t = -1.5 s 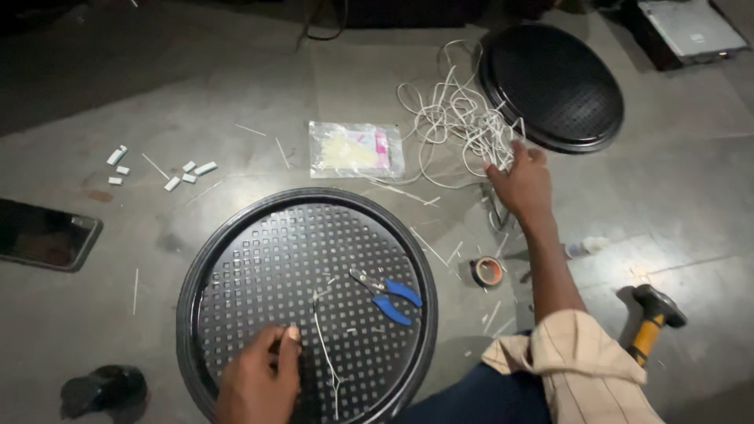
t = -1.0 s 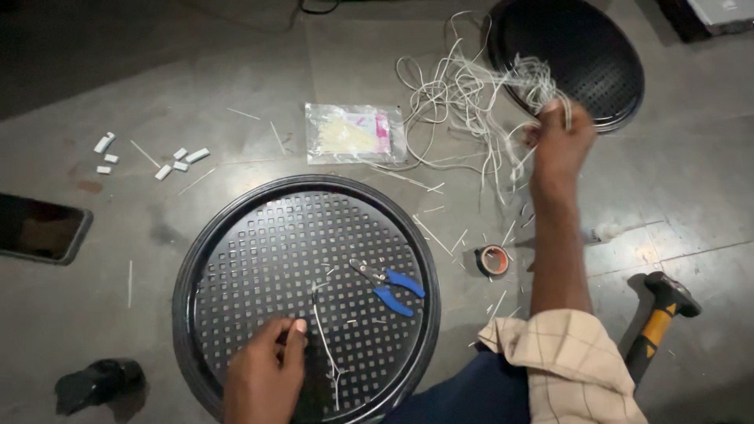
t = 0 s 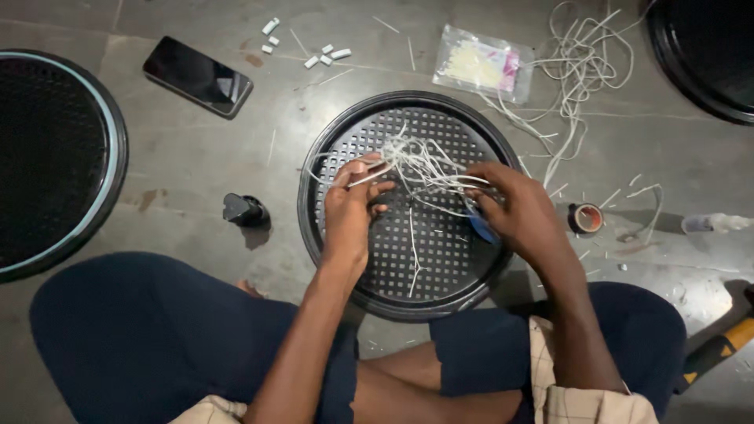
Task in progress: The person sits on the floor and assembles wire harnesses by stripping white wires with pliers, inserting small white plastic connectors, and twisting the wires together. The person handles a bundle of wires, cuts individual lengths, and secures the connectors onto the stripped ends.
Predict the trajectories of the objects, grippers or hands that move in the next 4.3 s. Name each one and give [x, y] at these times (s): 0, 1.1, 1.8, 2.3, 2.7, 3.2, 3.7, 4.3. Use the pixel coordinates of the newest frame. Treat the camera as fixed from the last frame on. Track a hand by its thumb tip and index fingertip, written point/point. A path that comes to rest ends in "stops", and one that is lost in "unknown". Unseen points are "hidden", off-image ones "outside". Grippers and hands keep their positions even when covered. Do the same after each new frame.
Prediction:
tangled white wire bundle: [422, 167] [392, 197] [401, 188] [411, 190] [413, 189] [428, 196] [426, 196] [420, 197]
left hand: [363, 166]/[378, 162] [315, 191]/[311, 188] [362, 200]/[360, 174] [376, 196]/[378, 170] [390, 200]/[395, 166] [399, 197]/[401, 177] stops
right hand: [477, 198]/[467, 171] [448, 197]/[445, 181] [453, 196]/[454, 188] [469, 172]/[468, 160] [438, 175]/[439, 167] [475, 170]/[476, 160] [453, 182]/[450, 173] [440, 185]/[435, 184]

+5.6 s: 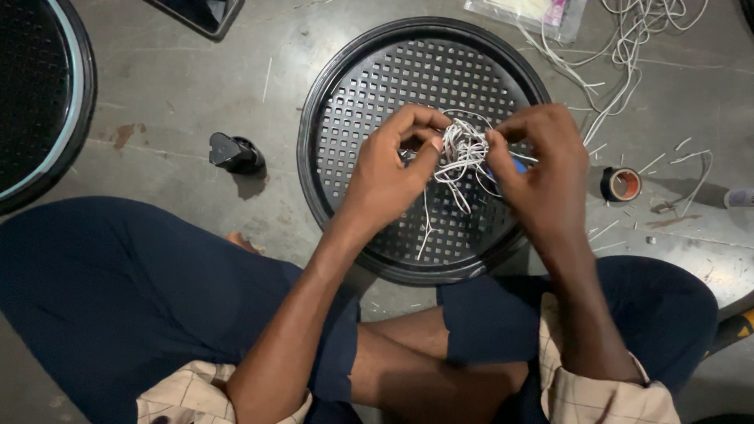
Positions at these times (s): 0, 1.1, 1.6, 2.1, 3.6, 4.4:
left hand: [438, 143]/[445, 125] [452, 151]/[449, 128] [450, 145]/[453, 130] [427, 124]/[428, 121] [457, 147]/[440, 122] [439, 143]/[433, 125]
right hand: [490, 135]/[501, 138] [476, 135]/[476, 134] [471, 142]/[473, 138] [462, 147]/[468, 134] [477, 144]/[475, 122] [522, 119]/[519, 110]

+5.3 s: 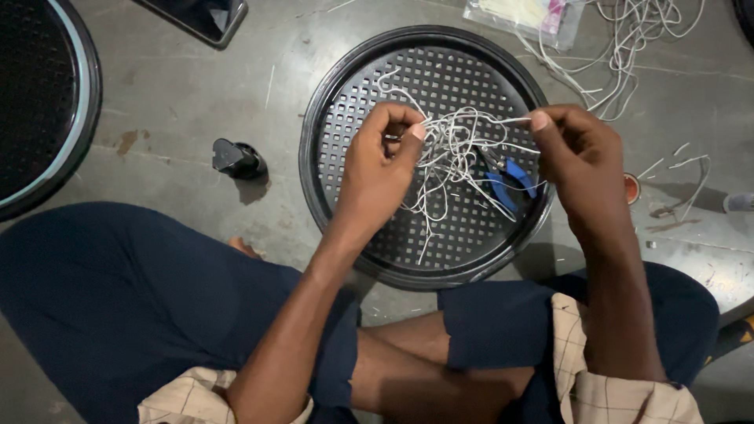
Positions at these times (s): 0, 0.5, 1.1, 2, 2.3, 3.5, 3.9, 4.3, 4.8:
left hand: [421, 130]/[420, 123] [424, 130]/[429, 125] [437, 135]/[436, 124] [428, 128]/[428, 133] [428, 131]/[432, 138] [424, 129]/[431, 127] [422, 134]/[435, 130] [404, 120]/[413, 120] [399, 120]/[408, 117]
right hand: [535, 119]/[524, 125] [485, 138]/[486, 123] [482, 132]/[480, 120] [446, 149]/[457, 130] [453, 144]/[462, 135] [452, 146]/[455, 123] [449, 146]/[456, 129] [491, 130]/[491, 129] [552, 118]/[554, 122]

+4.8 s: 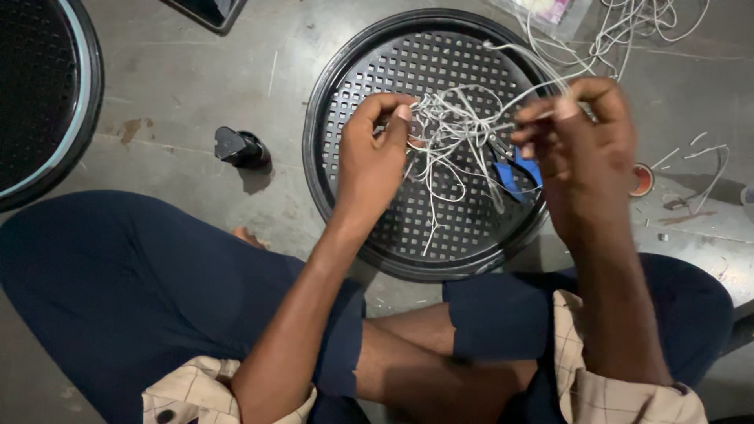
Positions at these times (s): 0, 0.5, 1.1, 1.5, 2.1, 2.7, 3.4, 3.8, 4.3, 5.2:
tangled white wire bundle: [454, 127] [453, 123] [450, 112] [451, 108] [434, 117] [416, 117] [367, 109] hidden hidden outside
long loose white wire: [621, 29] [621, 29] [621, 29] [621, 29] [621, 29] [621, 29] [751, 6] [665, 80] [732, 47] outside
left hand: [405, 107]/[415, 104] [412, 107]/[424, 102] [406, 107]/[415, 104] [411, 118]/[420, 112] [388, 106]/[391, 94] [340, 89]/[341, 87] [281, 69]/[283, 60] outside unknown
right hand: [567, 105]/[569, 109] [483, 137]/[489, 121] [438, 141]/[442, 124] [440, 136]/[442, 114] [465, 137]/[462, 141] [618, 86]/[614, 97] [726, 120]/[714, 133] [701, 155]/[695, 162] [559, 96]/[559, 90] [669, 62]/[672, 54]

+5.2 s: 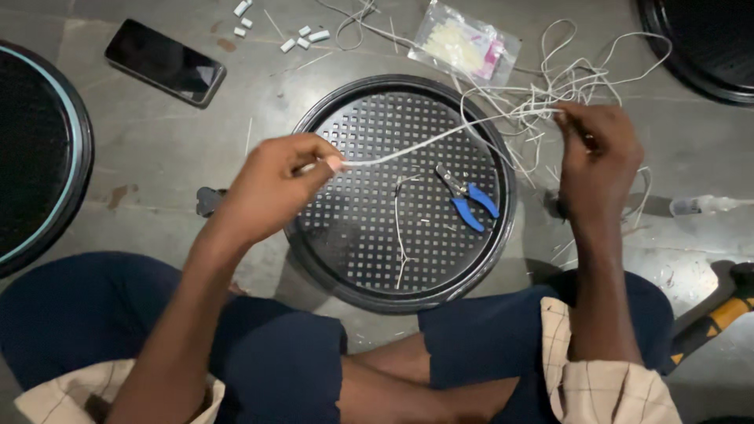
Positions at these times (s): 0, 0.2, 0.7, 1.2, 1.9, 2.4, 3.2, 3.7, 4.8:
long loose white wire: [536, 104] [535, 106] [529, 107] [526, 105] [512, 113] [519, 111] [523, 112] [523, 106] [513, 110]
blue-handled pliers: [467, 199] [467, 199] [457, 199] [445, 192] [464, 174] [441, 163] [453, 197] stops
left hand: [338, 160]/[339, 165] [340, 175]/[343, 182] [341, 175]/[341, 181] [332, 178]/[340, 182] [346, 176]/[363, 160] [366, 196]/[370, 203] [341, 143]/[355, 153] [362, 187]/[378, 176] [406, 145]/[407, 150]
right hand: [562, 116]/[562, 110] [543, 130]/[546, 104] [460, 188]/[476, 160] [446, 200]/[454, 178] [460, 179]/[467, 164] [436, 177]/[448, 159] [389, 184]/[387, 159] [463, 131]/[458, 128] [421, 149]/[419, 136]

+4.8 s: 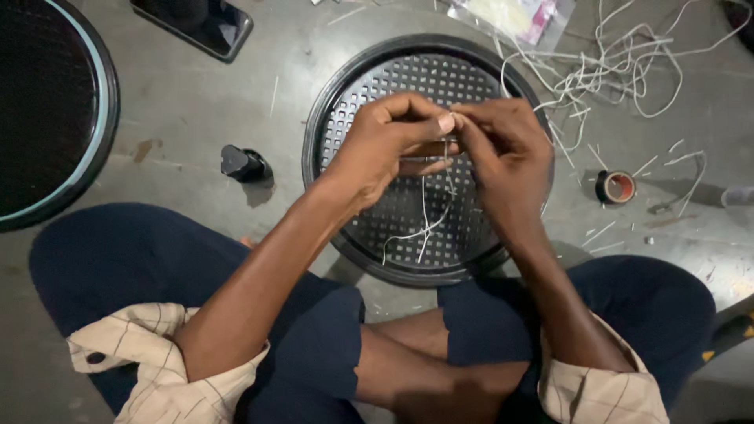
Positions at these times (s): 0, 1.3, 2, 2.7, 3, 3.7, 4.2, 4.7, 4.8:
long loose white wire: [583, 80] [573, 88] [558, 101] [554, 102] [555, 98] [558, 106] [569, 104] [570, 106] [564, 105]
blue-handled pliers: [489, 178] [489, 178] [489, 178] [489, 178] [489, 178] [489, 178] [489, 178] [474, 170] [479, 171]
left hand: [445, 118]/[446, 123] [430, 101]/[428, 95] [261, 4]/[264, 5] [238, 22]/[250, 26] [241, 31]/[252, 30] [404, 97]/[412, 91] [441, 141]/[436, 141] [443, 132]/[437, 134] [441, 129]/[436, 130]
right hand: [461, 123]/[461, 108] [445, 135]/[444, 117] [483, 141]/[468, 136] [483, 151]/[484, 137] [480, 153]/[483, 143] [468, 162]/[467, 154] [500, 169]/[521, 158] [486, 183]/[496, 155] [481, 183]/[491, 157]

